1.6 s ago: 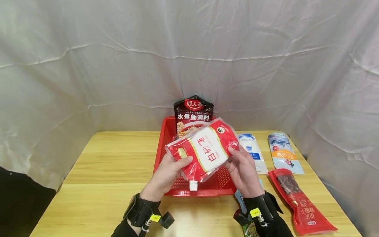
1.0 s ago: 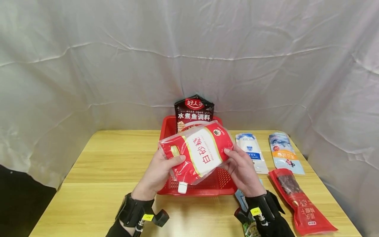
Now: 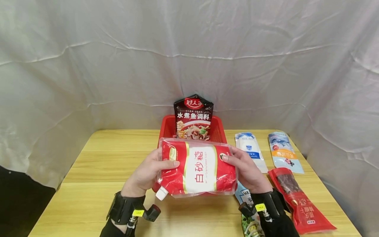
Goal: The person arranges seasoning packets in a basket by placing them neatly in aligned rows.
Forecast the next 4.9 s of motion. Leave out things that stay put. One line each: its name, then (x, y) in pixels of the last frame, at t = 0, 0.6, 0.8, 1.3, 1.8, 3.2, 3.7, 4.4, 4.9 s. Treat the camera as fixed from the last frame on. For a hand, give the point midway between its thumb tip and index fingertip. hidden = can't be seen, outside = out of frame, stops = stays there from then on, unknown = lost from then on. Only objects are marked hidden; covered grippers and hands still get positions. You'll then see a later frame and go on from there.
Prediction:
red and white sugar pouch with spout: (198, 167) (198, 152) (197, 148) (196, 141) (191, 143) (194, 153) (201, 165) (205, 173) (206, 168)
left hand: (181, 157) (174, 141) (173, 139) (187, 144) (187, 146) (186, 151) (193, 160) (198, 167) (196, 162)
right hand: (222, 152) (226, 147) (226, 145) (221, 146) (213, 151) (220, 147) (226, 145) (222, 151) (224, 145)

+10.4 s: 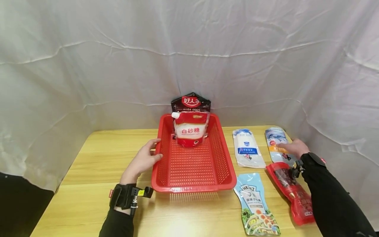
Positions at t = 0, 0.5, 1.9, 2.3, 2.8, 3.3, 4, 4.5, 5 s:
light blue salt pouch with orange band: (279, 145) (278, 145) (277, 142) (279, 141) (278, 137) (271, 131) (259, 127) (248, 130) (227, 136)
right hand: (286, 145) (283, 149) (284, 141) (285, 138) (286, 134) (277, 127) (263, 124) (250, 127) (230, 133)

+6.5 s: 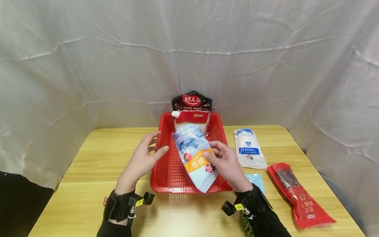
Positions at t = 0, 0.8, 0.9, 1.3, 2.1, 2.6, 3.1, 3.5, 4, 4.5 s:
light blue salt pouch with orange band: (197, 157) (190, 166) (189, 166) (189, 167) (185, 153) (181, 144) (186, 147) (187, 147) (191, 148) (194, 155)
left hand: (165, 140) (178, 142) (178, 143) (178, 143) (169, 137) (165, 134) (169, 137) (170, 138) (170, 139) (181, 156)
right hand: (205, 149) (197, 156) (197, 157) (196, 157) (207, 144) (201, 147) (205, 145) (207, 144) (212, 141) (211, 144)

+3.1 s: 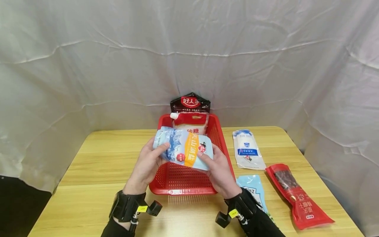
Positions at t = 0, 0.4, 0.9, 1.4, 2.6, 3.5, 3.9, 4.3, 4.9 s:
light blue salt pouch with orange band: (184, 148) (186, 149) (190, 149) (193, 156) (194, 146) (196, 156) (197, 162) (195, 166) (196, 168)
left hand: (168, 139) (169, 139) (168, 140) (179, 158) (180, 150) (185, 157) (189, 154) (190, 153) (192, 155)
right hand: (203, 146) (206, 145) (210, 142) (210, 145) (207, 144) (208, 145) (207, 146) (205, 148) (211, 143)

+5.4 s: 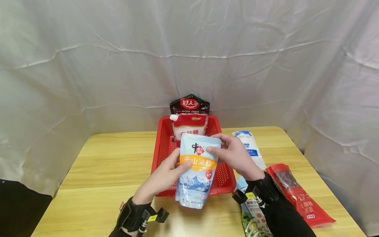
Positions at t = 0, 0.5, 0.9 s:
light blue salt pouch with orange band: (197, 170) (196, 165) (194, 155)
left hand: (193, 158) (191, 157) (184, 154)
right hand: (208, 145) (206, 141) (203, 135)

